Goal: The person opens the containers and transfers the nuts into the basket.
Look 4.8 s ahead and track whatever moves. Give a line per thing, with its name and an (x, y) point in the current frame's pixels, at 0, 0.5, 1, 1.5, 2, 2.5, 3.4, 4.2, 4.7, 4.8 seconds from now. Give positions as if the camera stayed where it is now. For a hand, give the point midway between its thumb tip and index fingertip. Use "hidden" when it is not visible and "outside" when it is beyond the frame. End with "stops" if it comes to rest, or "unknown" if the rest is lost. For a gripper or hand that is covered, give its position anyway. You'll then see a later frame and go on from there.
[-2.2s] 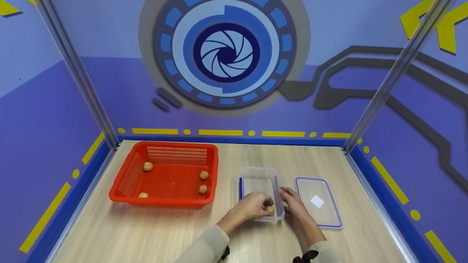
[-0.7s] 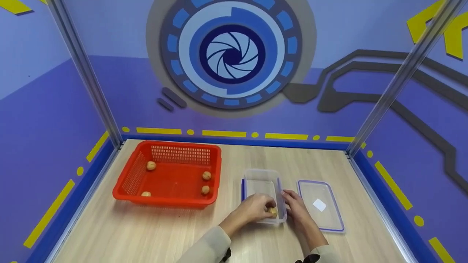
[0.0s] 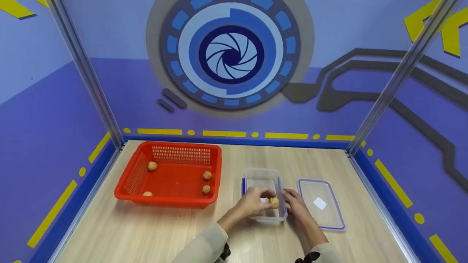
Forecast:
walnut: (274, 202) (257, 186) (224, 170) (206, 167) (206, 169) (205, 172) hidden (205, 185) stops
left hand: (279, 204) (261, 188) (227, 172) (209, 168) (208, 170) (208, 170) (226, 171) (256, 191) (260, 202) (260, 202)

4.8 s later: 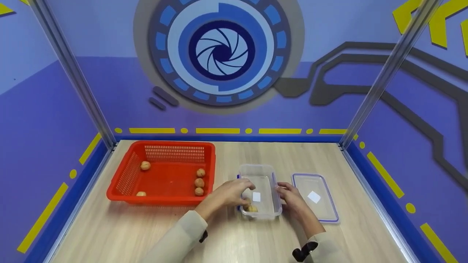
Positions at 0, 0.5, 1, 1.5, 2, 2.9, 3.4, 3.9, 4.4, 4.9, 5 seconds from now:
walnut: (246, 205) (247, 204) (248, 202) (249, 201) (249, 201) (239, 185) (215, 176) (196, 166) (193, 158) (193, 162) (192, 163)
left hand: (254, 198) (254, 202) (252, 203) (252, 202) (253, 200) (246, 187) (221, 177) (202, 166) (197, 160) (197, 164) (197, 164)

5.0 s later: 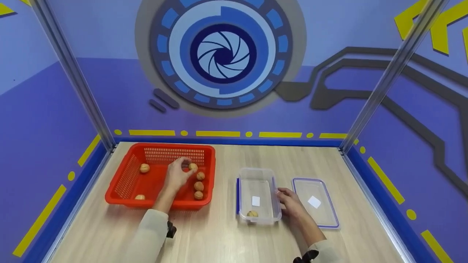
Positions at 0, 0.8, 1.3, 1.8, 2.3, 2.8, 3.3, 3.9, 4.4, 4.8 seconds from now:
walnut: (193, 167) (190, 168) (192, 167) (183, 166) stops
left hand: (196, 168) (197, 169) (197, 168) (196, 168) (202, 162) (233, 166) (250, 185) (260, 202) (260, 210) (259, 212)

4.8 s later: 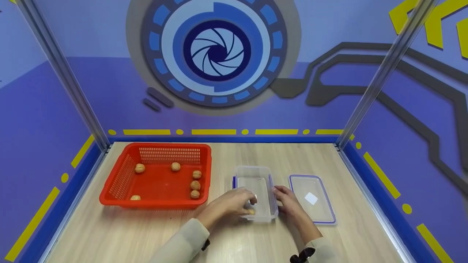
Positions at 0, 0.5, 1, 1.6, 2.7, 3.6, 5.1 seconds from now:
walnut: (250, 212) (250, 211) (250, 210) (250, 210) (251, 194) (210, 172) (186, 166)
left hand: (257, 210) (255, 212) (255, 211) (253, 211) (257, 198) (216, 174) (191, 168)

